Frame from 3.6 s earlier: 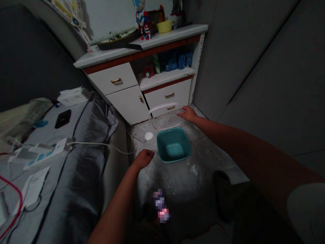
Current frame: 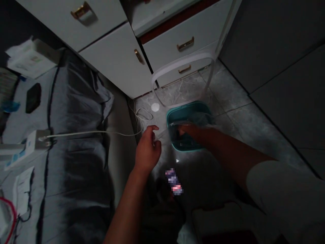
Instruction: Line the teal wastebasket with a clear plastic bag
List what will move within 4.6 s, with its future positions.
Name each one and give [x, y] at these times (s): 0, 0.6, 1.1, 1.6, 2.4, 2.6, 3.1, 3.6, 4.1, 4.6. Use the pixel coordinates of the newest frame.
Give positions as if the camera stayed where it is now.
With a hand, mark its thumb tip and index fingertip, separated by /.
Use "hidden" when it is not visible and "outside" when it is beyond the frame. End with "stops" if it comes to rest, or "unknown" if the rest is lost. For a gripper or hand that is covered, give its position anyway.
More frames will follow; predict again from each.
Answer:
clear plastic bag: [187, 132] [189, 133] [193, 138] [194, 137] [193, 137] [194, 138] [192, 131] stops
white wastebasket rim ring: [183, 81] [183, 81] [183, 81] [183, 81] [183, 81] [183, 81] [183, 81] [183, 81] [183, 81] [184, 94]
left hand: [156, 143]/[159, 128] [158, 140]/[157, 128] [170, 145]/[175, 140] [175, 149]/[175, 147] [171, 153]/[173, 152] [166, 137]/[164, 131] [162, 121]/[163, 124] [163, 113]/[162, 116] [165, 114]/[165, 118] [152, 100]/[159, 105]

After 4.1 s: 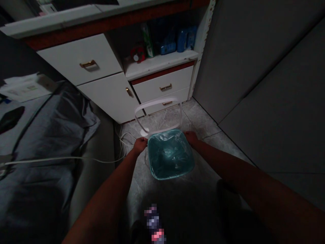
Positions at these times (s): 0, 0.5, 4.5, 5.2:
white wastebasket rim ring: [159, 116] [162, 123] [170, 154] [170, 154]
left hand: [149, 140]/[149, 143] [136, 127]/[142, 131] [153, 168]/[149, 150] [152, 181]/[148, 184]
right hand: [182, 135]/[182, 137] [184, 116]/[181, 119] unknown

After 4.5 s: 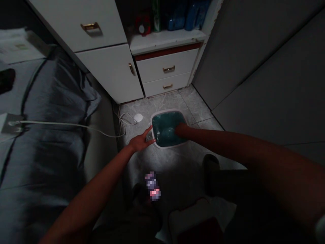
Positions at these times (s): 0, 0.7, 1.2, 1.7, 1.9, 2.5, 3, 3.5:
white wastebasket rim ring: [169, 129] [169, 129] [169, 129] [169, 129] [169, 129] [169, 129] [170, 129] [168, 118]
left hand: [155, 140]/[150, 127] [157, 147]/[154, 148] unknown

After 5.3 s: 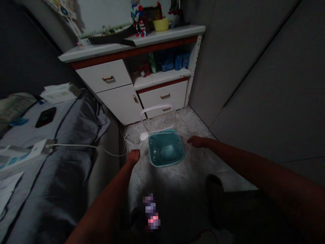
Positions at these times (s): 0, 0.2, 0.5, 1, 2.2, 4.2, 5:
clear plastic bag: [166, 149] [165, 150] [164, 161] outside [175, 195] [173, 188] [173, 188]
white wastebasket rim ring: [158, 119] [158, 119] [158, 119] [158, 119] [158, 119] [159, 119] [165, 152]
right hand: [195, 145]/[186, 143] [197, 145]/[187, 144] [193, 148]/[185, 146] outside/[229, 183] [197, 158]/[195, 156] [177, 117]/[178, 110] [186, 170]/[190, 174]

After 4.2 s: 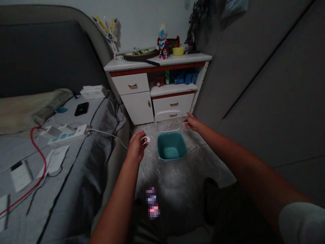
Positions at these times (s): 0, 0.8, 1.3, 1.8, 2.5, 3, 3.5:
white wastebasket rim ring: [169, 121] [172, 146] [173, 145] [173, 144] [173, 144] [173, 144] [170, 126]
left hand: [144, 133]/[142, 132] [163, 150]/[161, 152] [165, 141]/[161, 146] [142, 115]/[150, 131] [152, 144]/[151, 143] [151, 156]/[151, 156] [150, 153]/[151, 153]
right hand: [184, 121]/[185, 116] [188, 164]/[190, 167] [184, 142]/[189, 148] [205, 110]/[198, 127] [180, 154]/[182, 157] [182, 160]/[180, 162] [180, 121]/[175, 123]

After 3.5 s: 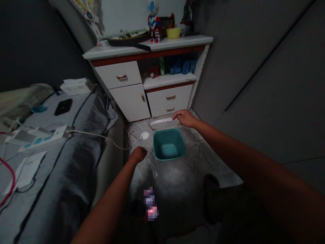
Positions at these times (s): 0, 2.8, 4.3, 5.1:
clear plastic bag: [174, 176] [160, 157] [172, 152] [165, 144]
white wastebasket rim ring: [165, 123] [165, 116] stops
left hand: [146, 153]/[147, 153] [133, 184]/[137, 181] [146, 159]/[143, 135] [143, 150]/[144, 144]
right hand: [178, 117]/[172, 120] [215, 155]/[206, 161] unknown

